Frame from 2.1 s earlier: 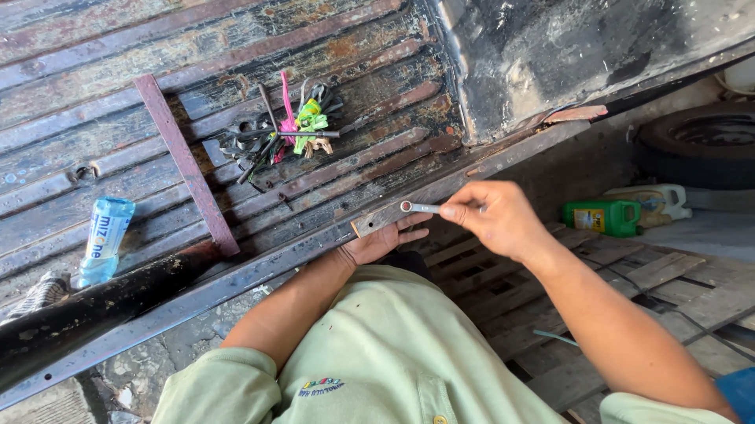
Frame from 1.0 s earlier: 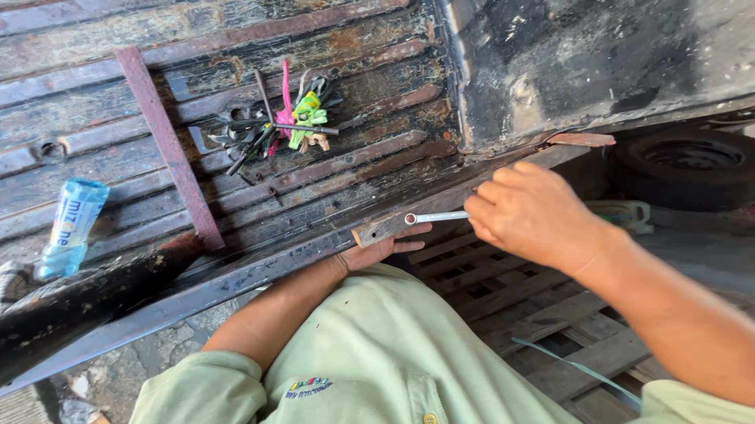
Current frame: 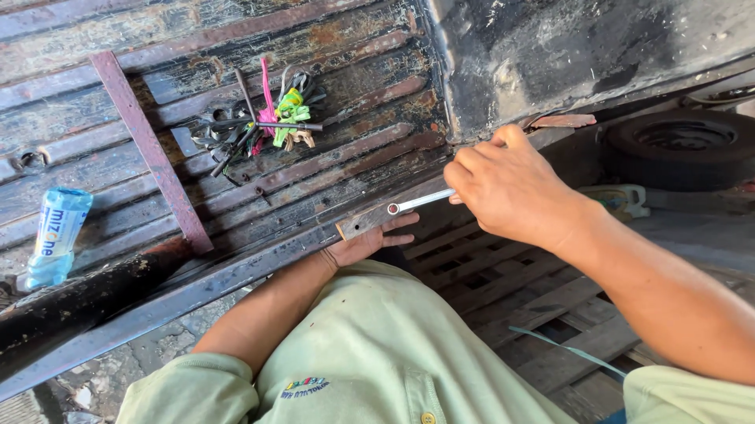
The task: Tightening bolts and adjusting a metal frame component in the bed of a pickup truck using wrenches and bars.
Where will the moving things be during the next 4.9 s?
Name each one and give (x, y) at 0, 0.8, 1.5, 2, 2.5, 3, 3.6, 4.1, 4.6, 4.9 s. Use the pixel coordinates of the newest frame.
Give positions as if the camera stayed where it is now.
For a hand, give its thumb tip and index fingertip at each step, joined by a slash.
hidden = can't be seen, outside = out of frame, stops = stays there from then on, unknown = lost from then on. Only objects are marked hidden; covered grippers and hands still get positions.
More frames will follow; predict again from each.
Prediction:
small silver combination wrench: (433, 198) (436, 226) (427, 185) (335, 244) (436, 231) (466, 226) (305, 178) (296, 170) (284, 166) (284, 166)
left hand: (359, 196)/(397, 190) (360, 202)/(397, 195) (363, 196)/(402, 191) (358, 200)/(389, 182) (367, 199)/(402, 194) (370, 204)/(406, 196) (389, 221)/(406, 197) (401, 232)/(401, 205) (409, 237)/(413, 211) (406, 238)/(409, 209)
right hand: (459, 193)/(464, 185) (454, 237)/(453, 226) (445, 170)/(447, 150) (339, 263)/(331, 238) (465, 264)/(462, 235) (481, 233)/(476, 235) (328, 173)/(324, 164) (308, 174)/(316, 174) (257, 140)/(257, 132) (258, 120)/(241, 111)

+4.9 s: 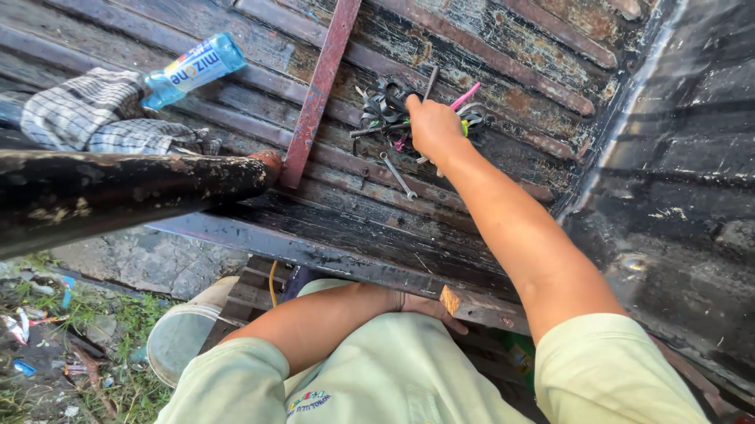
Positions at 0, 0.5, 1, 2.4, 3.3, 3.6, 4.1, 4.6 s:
dark Y-shaped socket wrench: (420, 119) (548, 72) outside (623, 402) (588, 400) (597, 382) (608, 399) (616, 388)
left hand: (465, 333)/(477, 303) (470, 272)/(494, 287) (470, 264)/(488, 285) (480, 274)/(501, 290) stops
right hand: (421, 127)/(415, 107) (545, 75)/(545, 65) outside (613, 369)/(612, 381) (576, 420)/(587, 401) outside/(597, 380) (588, 423)/(670, 365) (619, 389)/(619, 363)

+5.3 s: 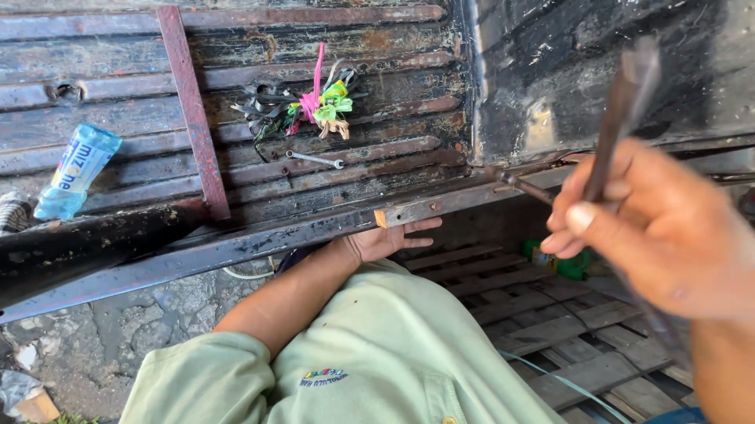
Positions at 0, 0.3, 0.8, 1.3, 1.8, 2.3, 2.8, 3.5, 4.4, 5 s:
small silver combination wrench: (315, 159) (315, 159) (315, 159) (315, 159) (293, 156) (284, 136) (412, 219) (517, 231) (381, 253) (340, 228)
dark Y-shaped socket wrench: (586, 214) (581, 230) (418, 100) (331, 115) (325, 146) (323, 112) (512, 186) (590, 245) (459, 238) (486, 200)
left hand: (397, 193)/(427, 192) (397, 192)/(430, 191) (374, 234)/(393, 232) (305, 280)/(326, 256) (310, 280)/(328, 244) (314, 264)/(332, 240) (340, 268)/(349, 263) (403, 216)/(408, 194) (353, 257)/(360, 241) (307, 229)/(329, 220)
right hand: (584, 214)/(577, 192) (579, 245)/(577, 234) (398, 77)/(380, 16) (316, 147)/(315, 138) (315, 164)/(317, 153) (307, 131)/(301, 124) (458, 214)/(446, 203) (553, 238)/(542, 228) (419, 252)/(420, 241) (441, 199)/(444, 181)

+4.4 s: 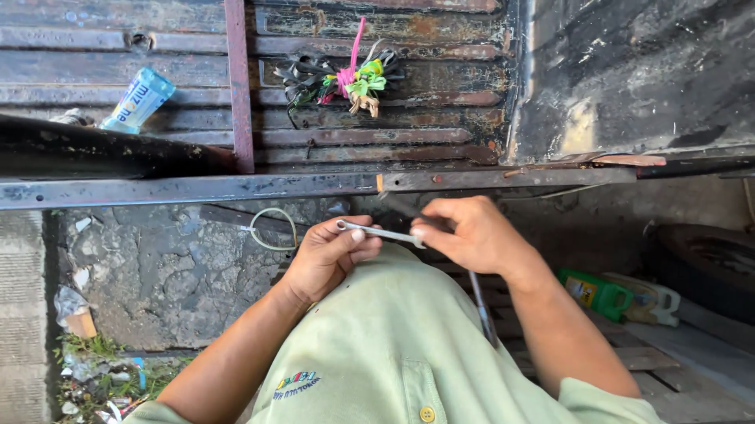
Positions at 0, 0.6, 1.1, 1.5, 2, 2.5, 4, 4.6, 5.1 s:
small silver combination wrench: (382, 233) (351, 207) (358, 202) (358, 201) hidden hidden hidden hidden hidden
dark Y-shaped socket wrench: (460, 230) (491, 192) (476, 195) (470, 195) stops
left hand: (357, 233)/(366, 220) (320, 201)/(343, 197) (311, 192)/(351, 190) (313, 193)/(351, 189) (313, 190)/(345, 180) (308, 188)/(343, 176) (314, 169)/(367, 172) (316, 166)/(367, 169) (328, 161)/(377, 166)
right hand: (417, 236)/(421, 227) (444, 184)/(451, 168) (434, 190)/(447, 181) (432, 187)/(445, 181) (431, 186)/(442, 180) (430, 185)/(441, 179) stops

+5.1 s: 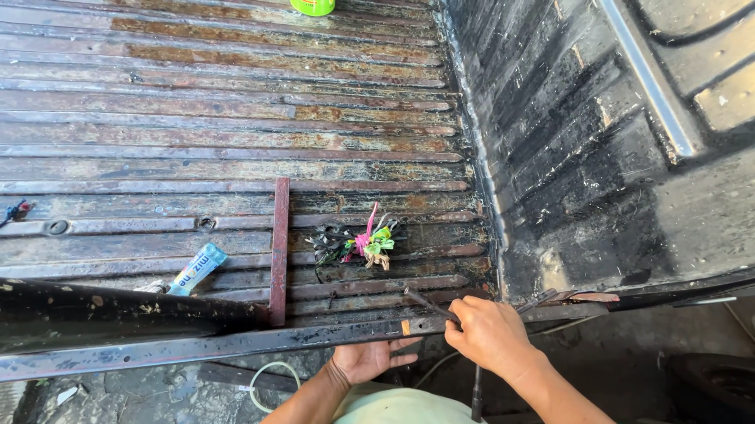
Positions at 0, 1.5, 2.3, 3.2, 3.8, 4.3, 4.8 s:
left hand: (364, 307)/(403, 309) (364, 302)/(417, 310) (368, 301)/(414, 311) (388, 307)/(432, 314) (392, 305)/(432, 312) (390, 308)/(430, 310) (385, 307)/(432, 312)
right hand: (450, 324)/(455, 314) (449, 324)/(452, 312) (449, 323)/(454, 312) (449, 327)/(457, 319) (448, 323)/(468, 321) (453, 323)/(472, 321) (456, 325)/(474, 322)

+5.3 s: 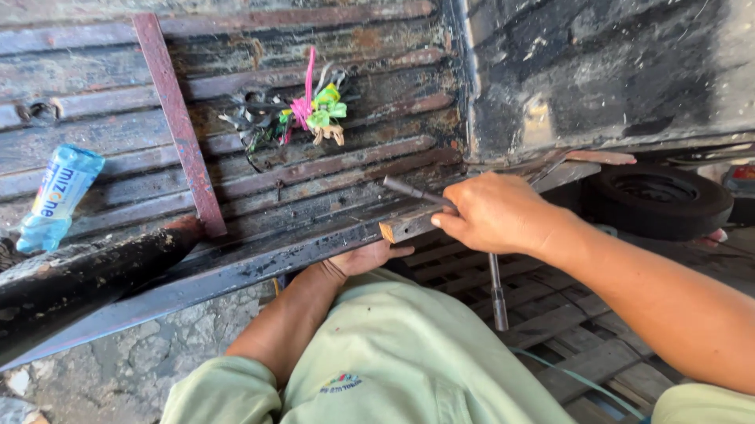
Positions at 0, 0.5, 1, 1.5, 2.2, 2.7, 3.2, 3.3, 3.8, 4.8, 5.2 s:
dark Y-shaped socket wrench: (487, 212) (583, 254) (555, 236) (538, 226) (523, 232) (513, 224) (509, 209) (512, 199) (503, 199) (495, 204) (487, 196)
right hand: (438, 222)/(464, 216) (542, 267)/(558, 242) (519, 236)/(547, 217) (504, 225)/(532, 203) (488, 241)/(506, 208) (510, 247)/(495, 238) (491, 231)/(511, 169) (501, 225)/(524, 132) (515, 221)/(496, 213) (515, 235)/(476, 210) (514, 231)/(504, 178)

